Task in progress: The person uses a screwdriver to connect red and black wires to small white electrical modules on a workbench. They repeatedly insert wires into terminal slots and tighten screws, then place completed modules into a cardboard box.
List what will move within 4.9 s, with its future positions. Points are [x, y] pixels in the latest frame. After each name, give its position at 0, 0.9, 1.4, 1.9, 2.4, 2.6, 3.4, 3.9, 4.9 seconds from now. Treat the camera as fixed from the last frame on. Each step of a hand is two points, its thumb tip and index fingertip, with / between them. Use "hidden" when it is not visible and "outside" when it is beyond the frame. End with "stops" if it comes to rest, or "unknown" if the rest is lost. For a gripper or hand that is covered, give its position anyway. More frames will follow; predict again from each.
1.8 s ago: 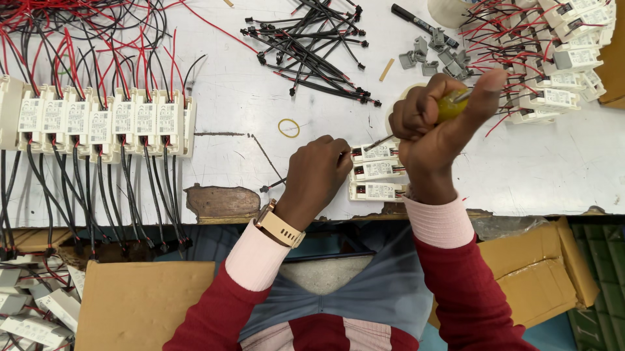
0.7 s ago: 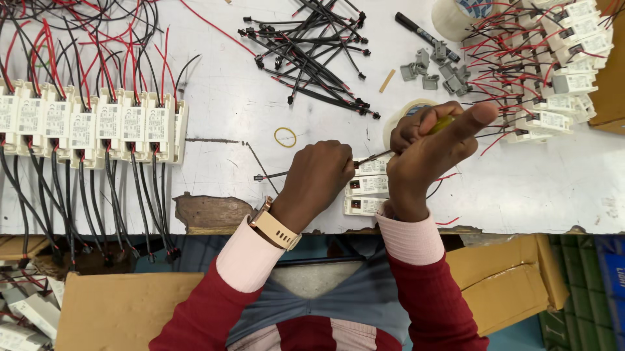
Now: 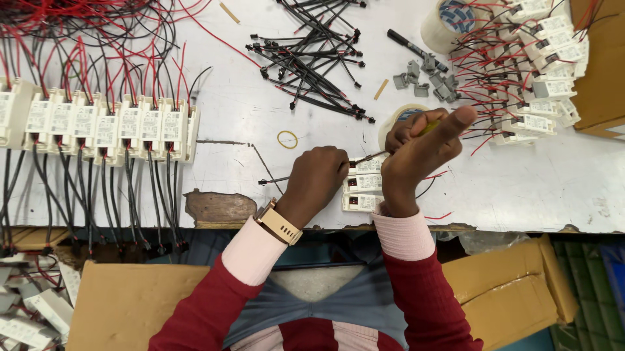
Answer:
yellow-handled screwdriver: [414, 137] [497, 229] [434, 216] [416, 215] [408, 220] [400, 214] [446, 154] [433, 162] [414, 160]
black connector cable: [281, 179] [297, 188] stops
black connector cable: hidden [336, 55] [361, 203] [347, 215] [328, 210] [330, 207] [277, 231] [277, 232] [274, 216]
left hand: [345, 165]/[341, 170] [335, 25]/[336, 27] [382, 188]/[383, 174] [368, 211]/[365, 194] [352, 204]/[349, 196] [354, 208]/[351, 198] [347, 194]/[343, 193] [347, 194]/[339, 199] [347, 194]/[341, 197]
right hand: [476, 116]/[427, 133] [590, 241]/[490, 236] [417, 196]/[396, 192] [388, 197]/[383, 201] [391, 198]/[380, 198] [376, 195]/[371, 199] [515, 144]/[440, 162] [486, 143]/[429, 176] [467, 138]/[420, 164]

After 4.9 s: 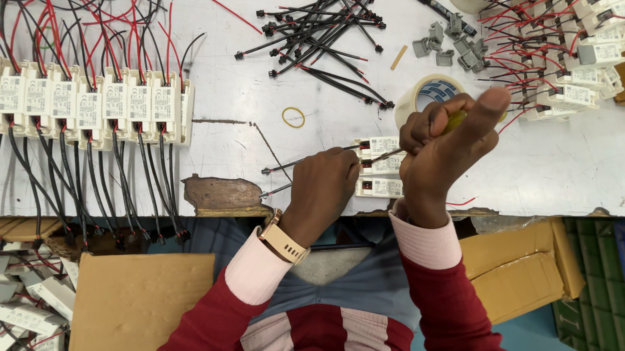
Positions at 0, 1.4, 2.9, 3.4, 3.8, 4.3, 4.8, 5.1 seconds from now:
yellow-handled screwdriver: [441, 129] [443, 132] [528, 260] [455, 233] [430, 245] [442, 235] [444, 235] [510, 212]
black connector cable: [281, 189] [279, 192] [306, 155] stops
black connector cable: hidden hidden [378, 88] [359, 187] [375, 239] [367, 230] [327, 218] [273, 211]
left hand: [359, 166]/[352, 169] [353, 169]/[349, 171] [374, 80]/[379, 81] [314, 186]/[324, 170] [382, 257]/[381, 238] [370, 244]/[371, 230] [353, 209]/[350, 201] [355, 194]/[345, 194]
right hand: [512, 102]/[447, 133] [524, 112]/[453, 133] [611, 288]/[517, 256] [439, 207]/[419, 196] [391, 229]/[390, 218] [408, 216]/[403, 213] [425, 219]/[426, 236] [590, 217]/[492, 230]

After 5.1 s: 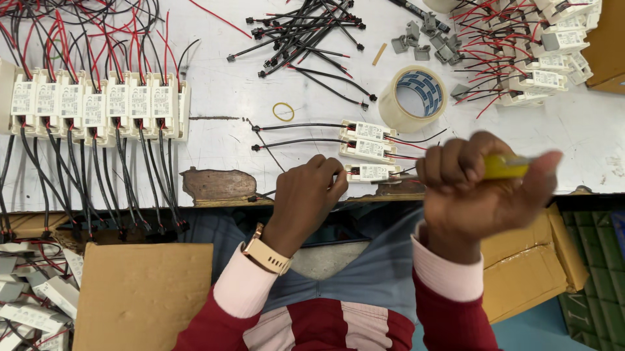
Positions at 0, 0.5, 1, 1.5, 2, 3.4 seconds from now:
yellow-handled screwdriver: [483, 168] [448, 156] [440, 156] [432, 151] [426, 141] [541, 202]
white electrical module: [372, 173] [374, 173] [373, 173] [372, 172] [374, 175] [364, 156]
black connector cable: [299, 125] [299, 125] [299, 125] [299, 125] [299, 125] [277, 143]
black connector cable: [298, 140] [298, 140] [298, 140] [298, 140] [298, 140] [279, 154]
black connector cable: [270, 193] [273, 190] [271, 191] [274, 190] [279, 191] [278, 169]
left hand: [346, 173]/[336, 174] [347, 172]/[337, 174] [347, 177]/[337, 181] [349, 175]/[339, 179] [350, 177]/[342, 180] [368, 175]/[367, 129]
right hand: [552, 160]/[470, 188] [505, 136]/[441, 170] [493, 137]/[436, 172] [481, 128]/[431, 165] [455, 112]/[425, 154] [519, 182]/[517, 183]

